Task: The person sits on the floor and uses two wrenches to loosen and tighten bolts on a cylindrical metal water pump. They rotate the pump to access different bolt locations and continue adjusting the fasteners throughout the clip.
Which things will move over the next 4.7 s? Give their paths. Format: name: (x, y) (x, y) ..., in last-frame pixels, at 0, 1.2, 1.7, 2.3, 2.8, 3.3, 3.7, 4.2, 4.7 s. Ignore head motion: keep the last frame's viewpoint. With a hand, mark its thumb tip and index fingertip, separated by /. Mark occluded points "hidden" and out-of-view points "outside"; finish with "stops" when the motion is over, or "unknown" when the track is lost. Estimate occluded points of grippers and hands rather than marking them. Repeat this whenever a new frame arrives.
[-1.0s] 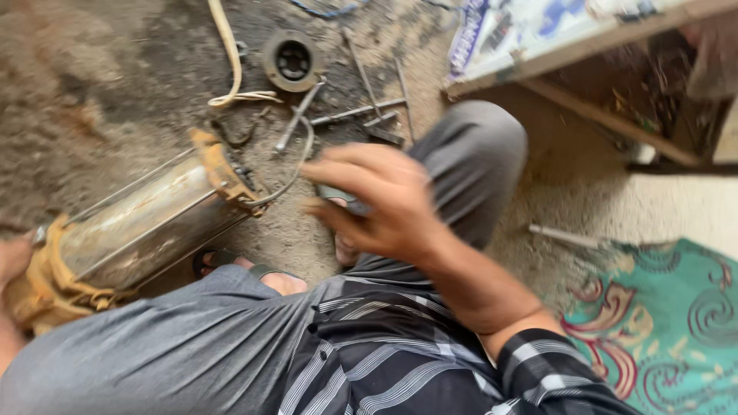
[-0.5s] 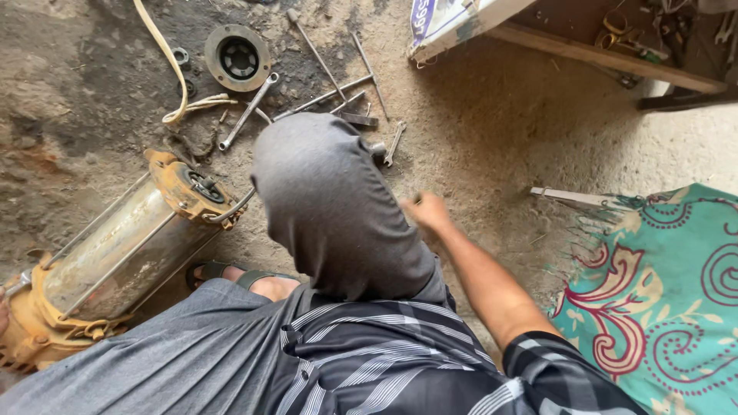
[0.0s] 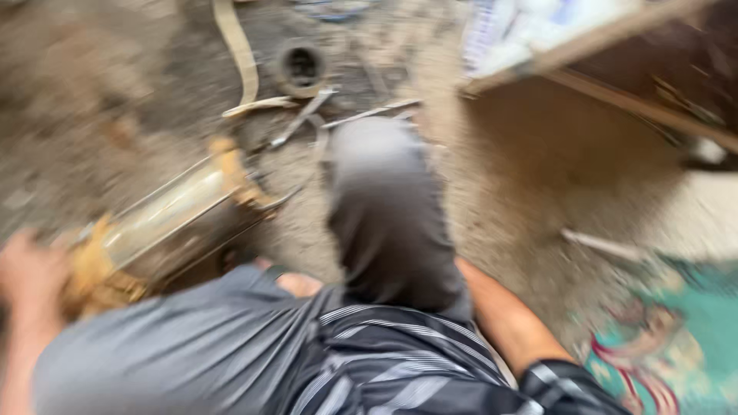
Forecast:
cylindrical metal water pump with orange ends: (161, 228) (164, 233) (163, 233) (170, 230) (168, 227) (141, 239) stops
ball-peen hammer with steel handle: hidden (215, 192) (199, 198) (195, 167) (6, 248) outside outside outside outside
small open-ended wrench: hidden (68, 243) (75, 241) (75, 242) (62, 240) (25, 296) (21, 297) (30, 294) (27, 294)
left hand: (59, 239)/(48, 234) (50, 233)/(61, 244) (54, 232)/(61, 243) (54, 230)/(68, 243) (71, 230)/(58, 234) (29, 298)/(24, 301) (29, 302)/(25, 305) (35, 297)/(33, 299) (32, 295)/(26, 298)
right hand: (401, 238)/(402, 233) (298, 183)/(305, 176) (300, 186)/(307, 179) (319, 151)/(326, 146) (270, 176)/(272, 159) (80, 104)/(75, 88) (109, 124)/(117, 119) (111, 126)/(115, 125) (149, 135)/(144, 133)

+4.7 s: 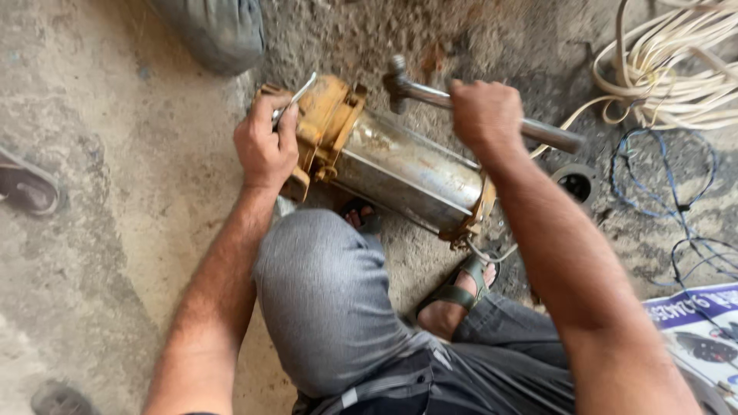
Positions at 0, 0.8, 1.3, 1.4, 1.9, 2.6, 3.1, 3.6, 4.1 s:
ball-peen hammer with steel handle: (470, 108) (616, 287) (596, 277) stops
small open-ended wrench: (293, 99) (290, 101) (312, 74) (321, 69) (340, 51) (345, 83) (349, 71) (353, 59) (351, 61)
long steel ring wrench: (516, 204) (516, 204) (516, 204) (524, 204) (562, 201) (546, 225) (524, 201) (521, 215) (533, 191)
left hand: (294, 104)/(288, 100) (282, 106)/(277, 106) (331, 73)/(314, 73) (339, 66)/(323, 69) (353, 46)/(336, 43) (355, 79)/(343, 81) (362, 47)/(356, 54) (364, 58)/(351, 59) (363, 60)/(349, 54)
right hand: (460, 105)/(456, 98) (545, 261)/(558, 269) (509, 207)/(509, 199) (506, 208)/(505, 201) (552, 200)/(552, 206) (535, 226)/(548, 207) (515, 224)/(526, 208) (513, 234)/(515, 227) (533, 193)/(528, 186)

